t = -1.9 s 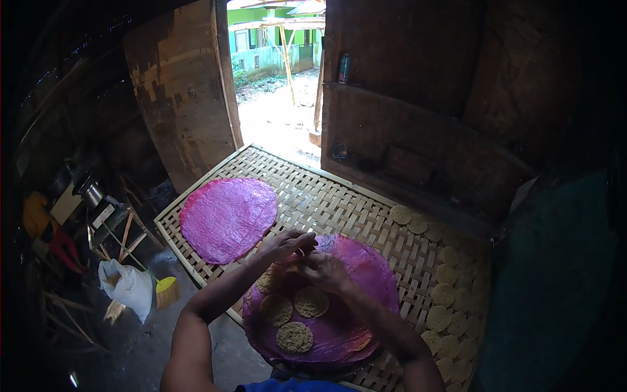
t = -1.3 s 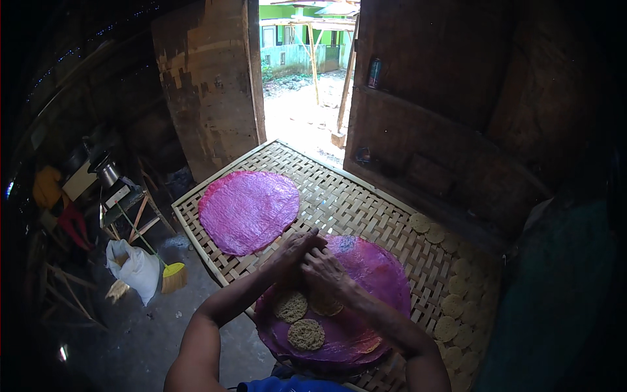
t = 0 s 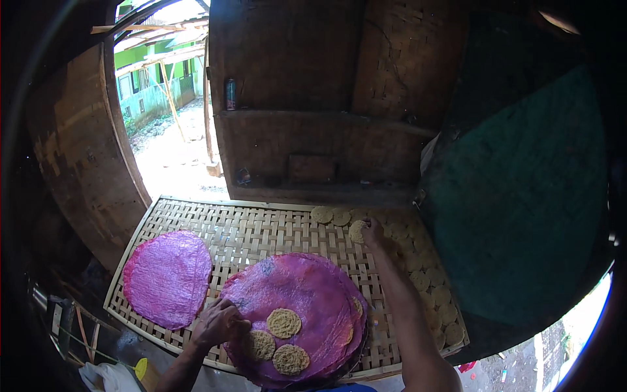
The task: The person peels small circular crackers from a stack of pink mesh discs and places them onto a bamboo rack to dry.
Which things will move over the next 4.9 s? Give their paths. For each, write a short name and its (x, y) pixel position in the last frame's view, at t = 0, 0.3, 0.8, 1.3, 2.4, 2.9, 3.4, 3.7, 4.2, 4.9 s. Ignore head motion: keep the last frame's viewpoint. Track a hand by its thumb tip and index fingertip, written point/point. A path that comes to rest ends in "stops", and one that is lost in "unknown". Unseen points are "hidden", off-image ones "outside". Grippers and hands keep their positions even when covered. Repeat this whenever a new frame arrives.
round tan cracker: hidden hidden (201, 323) (308, 275) (341, 232) stops
round tan cracker: (283, 322) (283, 322) (283, 322) (283, 322) (279, 335) (304, 268) (322, 230) stops
round tan cracker: (291, 359) (291, 359) (291, 359) (291, 359) (291, 359) (291, 359) (291, 359) (291, 359) (291, 359) (326, 340)
round tan cracker: (259, 345) (259, 345) (259, 345) (259, 345) (259, 345) (259, 345) (259, 345) (259, 345) (259, 345) (264, 356)
left hand: (246, 326)/(237, 321) (234, 331)/(232, 327) (193, 319)/(190, 312) (297, 316)/(303, 294) (275, 337)/(274, 328) (301, 304)/(305, 288) (265, 293)/(249, 269) (262, 286)/(251, 271) (273, 322)/(276, 310) (269, 360)/(266, 349)
right hand: (360, 228)/(363, 219) (361, 230)/(366, 221) (301, 297)/(299, 289) (322, 260)/(314, 261) (302, 301)/(301, 290) (311, 264)/(304, 264) (320, 228)/(324, 223) (324, 234)/(330, 224) (294, 361)/(286, 349) (342, 342)/(340, 333)

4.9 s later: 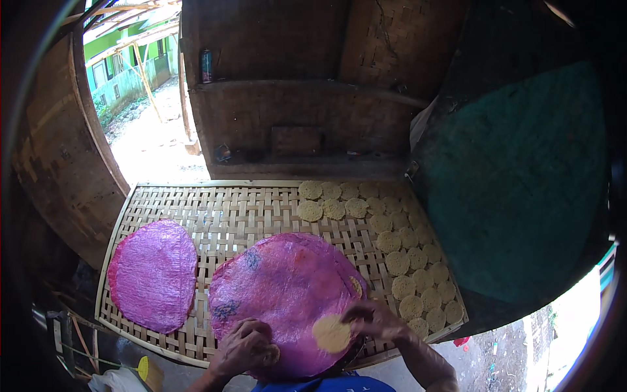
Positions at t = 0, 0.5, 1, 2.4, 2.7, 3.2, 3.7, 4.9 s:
round tan cracker: (332, 333) (360, 222) stops
round tan cracker: (266, 354) (264, 363) (245, 359) (364, 243) stops
pink mesh disc: (284, 302) (284, 302) (284, 302) (286, 303) (285, 305) (186, 287) (168, 287) (168, 287)
round tan cracker: hidden hidden hidden hidden hidden (338, 311) (337, 307) (352, 304)
left hand: (271, 355)/(266, 342) (271, 359)/(260, 354) (248, 365)/(250, 357) (234, 283)/(224, 264) (237, 280)/(229, 266) (136, 278)/(131, 271) (279, 298)/(275, 275) (343, 299)/(351, 293)
right hand: (347, 330)/(343, 320) (362, 223)/(368, 211) (353, 238)/(360, 228) (368, 244)/(375, 233) (369, 253)/(378, 239) (339, 300)/(345, 290) (325, 310)/(340, 305) (346, 314)/(359, 306)

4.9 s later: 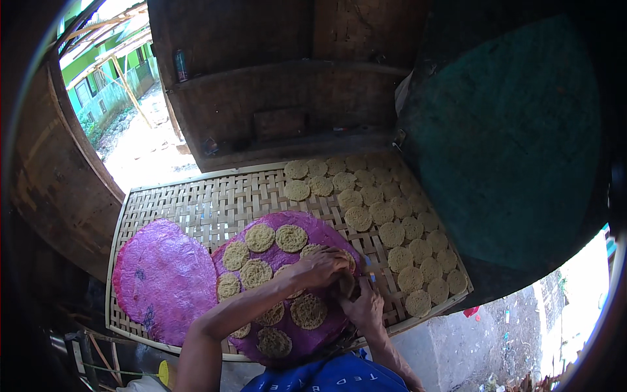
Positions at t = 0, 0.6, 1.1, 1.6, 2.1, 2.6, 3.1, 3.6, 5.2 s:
round tan cracker: (347, 280) (372, 241) stops
round tan cracker: (313, 255) (313, 255) (313, 255) (314, 256) (318, 253) (339, 232) (377, 265) stops
round tan cracker: (291, 237) (291, 237) (291, 237) (291, 237) (291, 237) (291, 237) (291, 237) (291, 237) (314, 211)
left hand: (338, 277)/(346, 269) (362, 235)/(361, 230) (341, 233)/(338, 227) (304, 269)/(309, 258) (307, 250)/(314, 239) (340, 224)/(337, 210) (368, 258)/(373, 244) (364, 257)/(368, 243) (314, 209)/(311, 196)
right hand: (342, 291)/(354, 283) (377, 248)/(382, 236) (348, 260)/(357, 245) (317, 269)/(317, 264) (323, 257)/(326, 244) (343, 236)/(344, 230) (386, 263)/(387, 257) (386, 266)/(390, 256) (320, 219)/(322, 213)

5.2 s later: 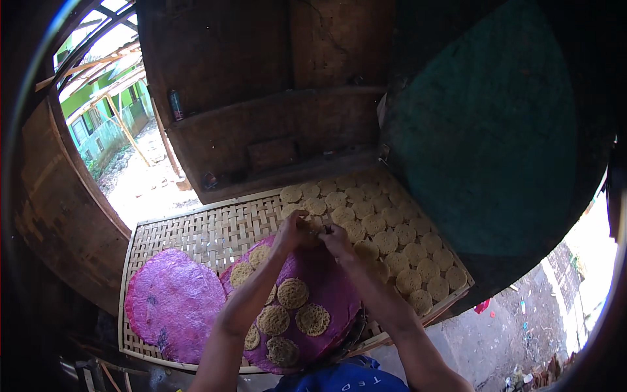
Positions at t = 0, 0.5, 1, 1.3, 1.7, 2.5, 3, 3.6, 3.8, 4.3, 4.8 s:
round tan cracker: (312, 230) (384, 288) (391, 290) (386, 293) stops
round tan cracker: (292, 292) (292, 292) (292, 292) (292, 292) (291, 292) (293, 286) (311, 255) (400, 312) (396, 311) (400, 316) (400, 316)
left hand: (311, 228)/(307, 217) (375, 282)/(375, 273) (376, 288)/(376, 280) (334, 285)/(333, 275) (281, 301)/(284, 291) (288, 283)/(288, 267) (307, 264)/(300, 240) (396, 330)/(388, 311) (387, 333)/(383, 314) (274, 372)/(274, 368) (271, 376)/(266, 364)
right hand: (318, 237)/(320, 231) (387, 284)/(387, 275) (394, 292)/(398, 282) (375, 290)/(382, 278) (298, 307)/(295, 297) (301, 288)/(305, 278) (321, 258)/(322, 251) (400, 313)/(406, 301) (398, 311)/(404, 298) (363, 331)/(370, 314) (371, 320)/(367, 322)

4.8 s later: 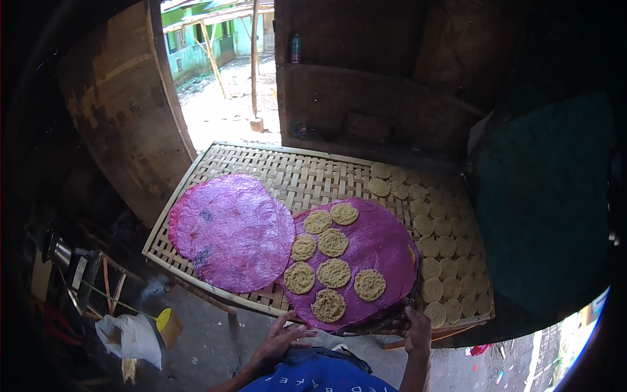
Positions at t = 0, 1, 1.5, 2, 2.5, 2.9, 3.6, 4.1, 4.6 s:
stack of pink mesh discs on a round tray: (351, 265) (355, 262) (310, 245) (258, 235) stops
round tan cracker: (369, 284) (389, 274) (337, 260) (263, 255) (263, 248) (271, 244) (359, 185) (360, 170) (366, 166)
round tan cracker: (344, 213) (349, 209) (305, 186) (256, 186) stops
round tan cracker: (317, 221) (324, 215) (279, 191) (233, 191) stops
round tan cracker: (303, 247) (311, 237) (260, 214) (215, 211) stops
left hand: (301, 328)/(297, 315) (302, 276)/(308, 267) (244, 256)/(251, 253) (183, 241)/(184, 246) (250, 243)/(252, 234) (263, 239)/(263, 232) (355, 180)/(354, 179) (356, 177)/(357, 166) (281, 169)/(284, 165)
right hand: (408, 310)/(403, 310) (421, 282)/(421, 277) (371, 274)/(383, 264) (313, 276)/(323, 280) (253, 263)/(260, 254) (272, 238)/(272, 240) (362, 192)/(364, 186) (361, 185)/(364, 170) (288, 187)/(289, 174)

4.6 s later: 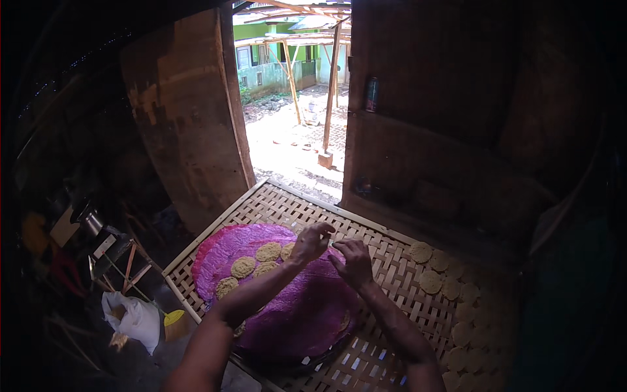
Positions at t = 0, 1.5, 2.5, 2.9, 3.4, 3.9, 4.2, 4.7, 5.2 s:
round tan cracker: (290, 252) (398, 241) stops
round tan cracker: (268, 252) (268, 252) (268, 252) (268, 251) (265, 245) (286, 221) (344, 233) (380, 235) (377, 237)
left hand: (329, 236)/(333, 232) (396, 241)/(398, 234) (268, 248)/(271, 243) (271, 262)/(269, 251) (265, 243)/(263, 238) (282, 215)/(277, 207) (304, 238)/(300, 221) (252, 274)/(255, 265) (240, 273)/(238, 268)
right hand: (331, 259)/(336, 245) (408, 248)/(404, 239) (303, 257)/(303, 247) (283, 257)/(278, 253) (275, 245)/(273, 235) (291, 227)/(302, 215) (345, 226)/(346, 222) (383, 233)/(387, 224) (273, 284)/(271, 264)

